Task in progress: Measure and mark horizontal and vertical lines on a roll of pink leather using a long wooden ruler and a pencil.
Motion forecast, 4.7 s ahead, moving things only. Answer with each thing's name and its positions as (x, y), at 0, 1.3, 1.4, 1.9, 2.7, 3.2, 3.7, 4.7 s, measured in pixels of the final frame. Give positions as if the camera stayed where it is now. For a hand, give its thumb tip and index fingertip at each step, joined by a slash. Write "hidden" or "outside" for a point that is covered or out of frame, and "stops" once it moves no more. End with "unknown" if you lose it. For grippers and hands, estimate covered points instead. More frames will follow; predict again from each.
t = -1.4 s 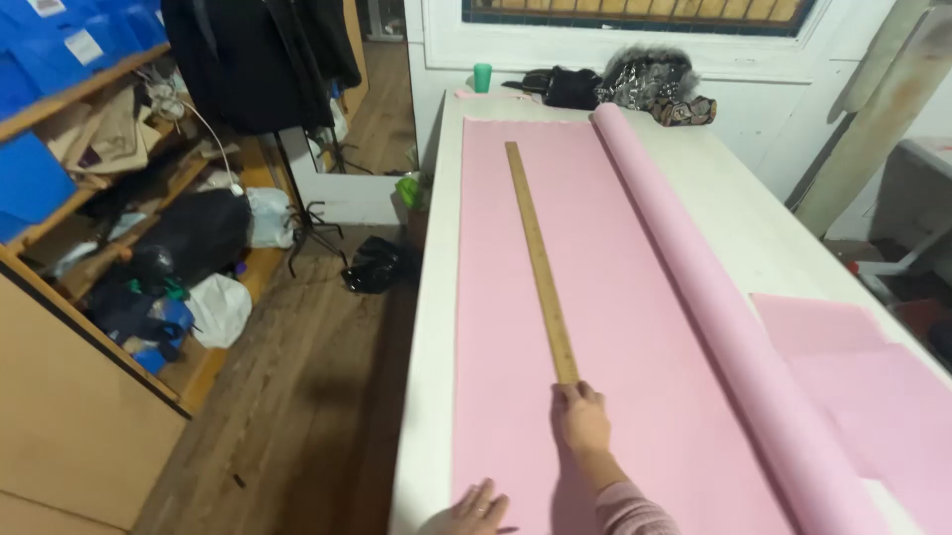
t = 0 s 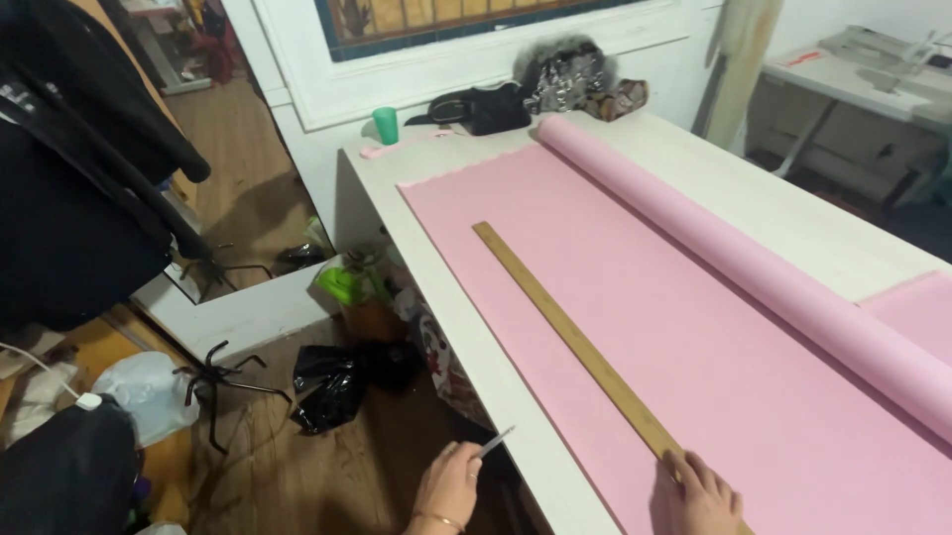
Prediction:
long wooden ruler: (583, 351) (474, 242) (484, 254) (461, 223) (453, 218) (450, 218) (450, 218) (458, 228)
thin pen with red end: (495, 440) (450, 200) (456, 205) (454, 221) (467, 228) (462, 231) (460, 232) (469, 237)
left hand: (478, 458)/(476, 455) (443, 204)/(436, 209) (444, 208)/(439, 212) (411, 199)/(429, 189) (405, 199)/(421, 187) (403, 202)/(419, 188) (402, 202)/(418, 189) (404, 209)/(418, 193)
right hand: (667, 474)/(675, 461) (477, 260)/(483, 250) (470, 259)/(486, 241) (453, 222)/(462, 211) (453, 234)/(465, 225) (451, 236)/(463, 227) (449, 236)/(464, 226) (454, 246)/(467, 232)

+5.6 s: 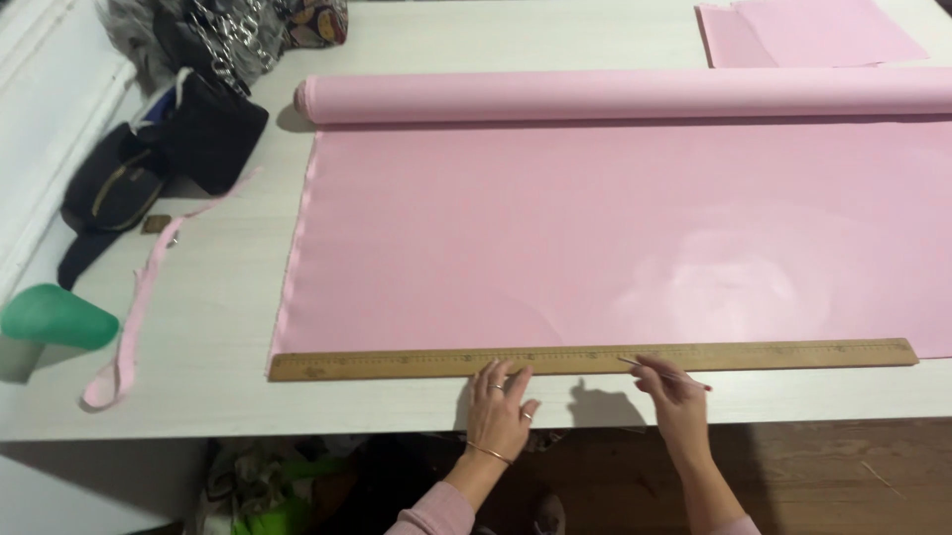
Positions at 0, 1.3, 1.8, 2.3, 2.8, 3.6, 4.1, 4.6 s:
long wooden ruler: (595, 360) (600, 357) (601, 358) (587, 354) (475, 335) (399, 323) stops
thin pen with red end: (663, 372) (578, 327) (577, 331) (584, 318) (416, 313) (332, 310) (323, 313) (318, 314)
left hand: (537, 403)/(527, 368) (534, 388)/(532, 368) (533, 389)/(532, 369) (515, 392)/(512, 372) (330, 380)/(324, 360) (291, 378)/(296, 361) (297, 378)/(297, 370) (296, 379)/(296, 370)
right hand: (649, 370)/(645, 357) (557, 334)/(557, 332) (557, 336)/(557, 336) (559, 327)/(559, 329) (399, 321)/(397, 316) (319, 318)/(318, 319) (309, 323)/(312, 320) (303, 323)/(309, 323)

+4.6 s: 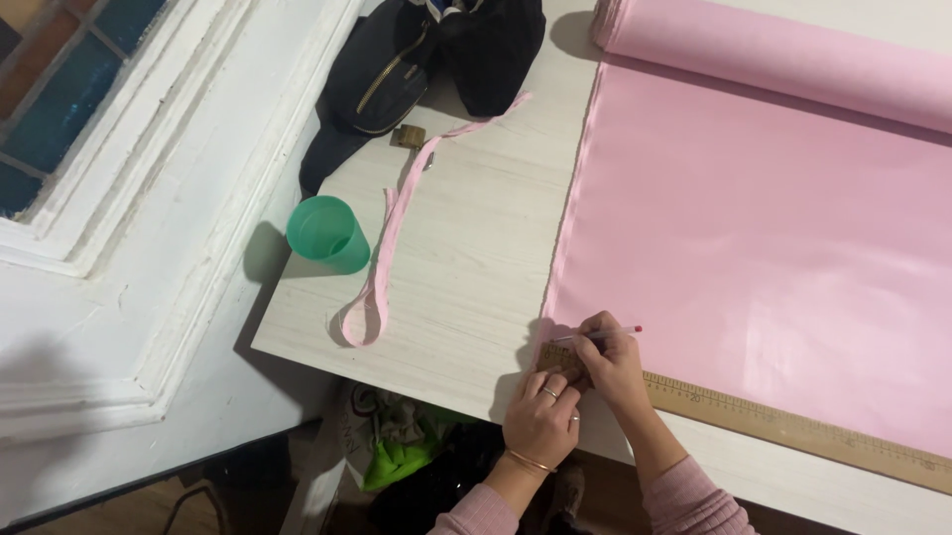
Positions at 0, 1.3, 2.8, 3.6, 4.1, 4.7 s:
long wooden ruler: (751, 419) (788, 428) (888, 303) (833, 236) (807, 228) (801, 226)
thin pen with red end: (599, 334) (767, 406) outside outside stops
left hand: (570, 405)/(574, 397) (573, 400)/(586, 384) (602, 243)/(581, 217) (599, 196)/(593, 167) (601, 191)/(593, 167) (597, 188)/(592, 165)
right hand: (578, 337)/(583, 338) (738, 405)/(744, 384) (939, 334)/(935, 306) (935, 274)/(923, 256) (922, 272)/(925, 245) (925, 280)/(925, 249)

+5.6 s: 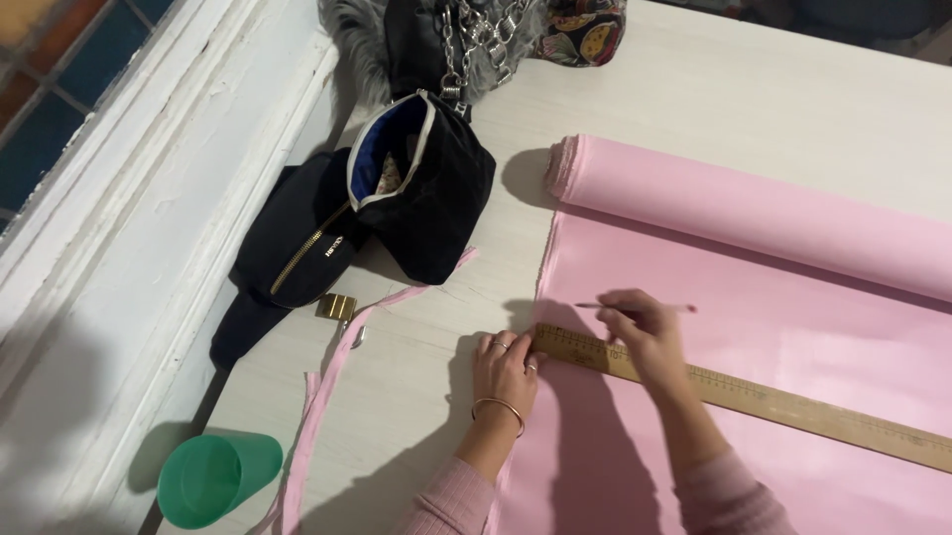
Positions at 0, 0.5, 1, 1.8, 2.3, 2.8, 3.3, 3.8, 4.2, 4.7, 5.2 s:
long wooden ruler: (759, 400) (742, 388) (738, 386) (821, 446) (910, 516) (902, 509) (892, 498) (887, 494) (886, 495) (877, 500) outside
thin pen with red end: (637, 306) (592, 304) (588, 303) (803, 405) outside (872, 448) (866, 449) (865, 449) (858, 449) (920, 513) outside
left hand: (536, 356)/(530, 336) (541, 356)/(534, 334) (540, 352)/(532, 332) (605, 401)/(603, 363) (793, 531)/(801, 494) (810, 524)/(815, 490) (807, 518)/(816, 486) (806, 515)/(815, 485) (804, 515)/(812, 483) (725, 533)/(736, 507) outside
right hand: (605, 312)/(599, 302) (574, 309)/(571, 307) (569, 309)/(568, 305) (774, 397)/(771, 395) (921, 500)/(920, 498) (847, 446)/(842, 445) (844, 449)/(837, 446) (844, 448)/(835, 444) (838, 448)/(830, 445) (882, 517)/(887, 486) outside

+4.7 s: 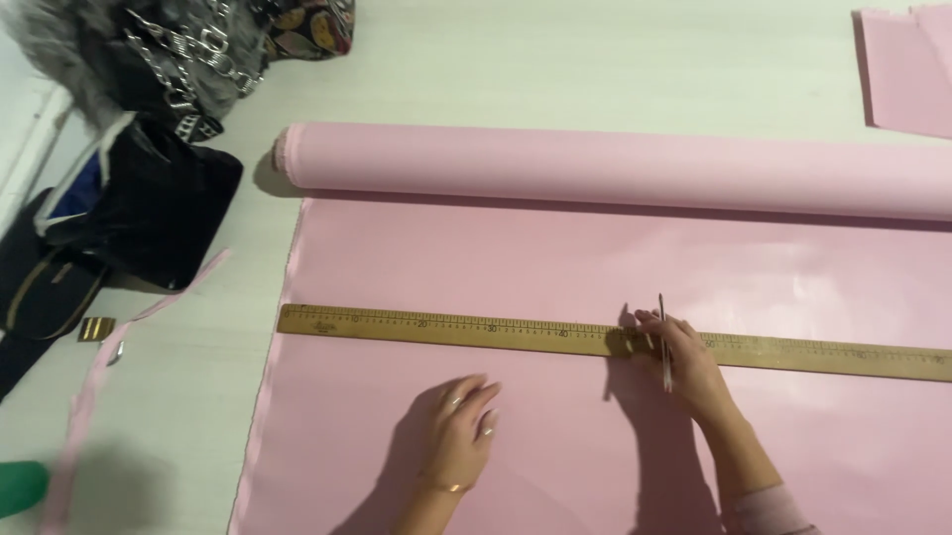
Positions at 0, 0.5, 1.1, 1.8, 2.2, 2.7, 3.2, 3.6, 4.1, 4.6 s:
long wooden ruler: (632, 343) (621, 400) outside outside outside outside (532, 526) outside stops
thin pen with red end: (665, 342) (649, 401) outside outside outside outside outside outside outside outside
left hand: (493, 413)/(496, 387) outside/(407, 520) (458, 521)/(456, 487) (423, 503)/(430, 491) (501, 473)/(497, 429) (495, 462)/(489, 411) (529, 528)/(543, 446) outside/(539, 431) (526, 531)/(535, 424) (523, 528)/(532, 422)
right hand: (639, 356)/(637, 328) (632, 413)/(634, 391) outside outside outside outside outside outside outside outside

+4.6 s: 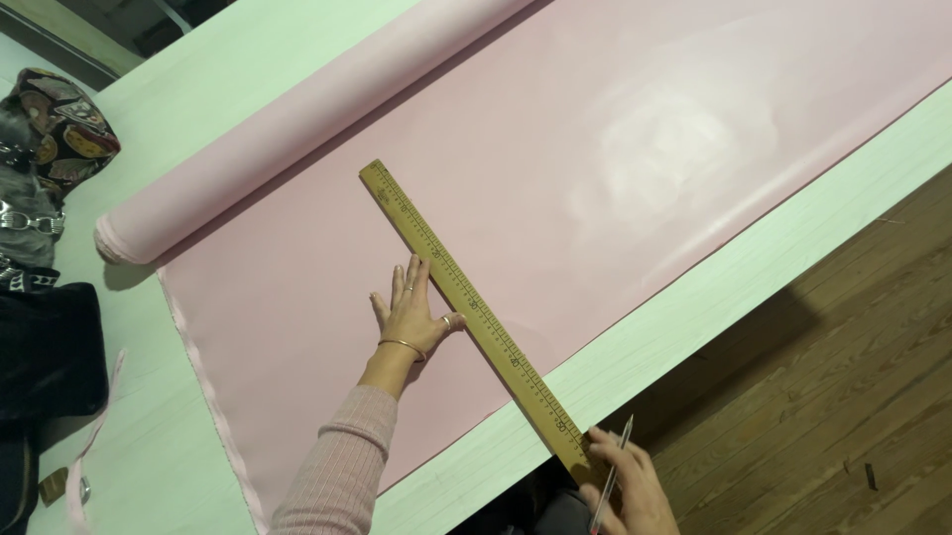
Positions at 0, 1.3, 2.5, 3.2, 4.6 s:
thin pen with red end: (611, 471) (565, 430) (587, 399) (582, 404) (558, 401)
right hand: (588, 484)/(595, 448) (541, 443)/(552, 411) (570, 388)/(569, 384) (563, 390)/(566, 386) (540, 419)/(545, 390)

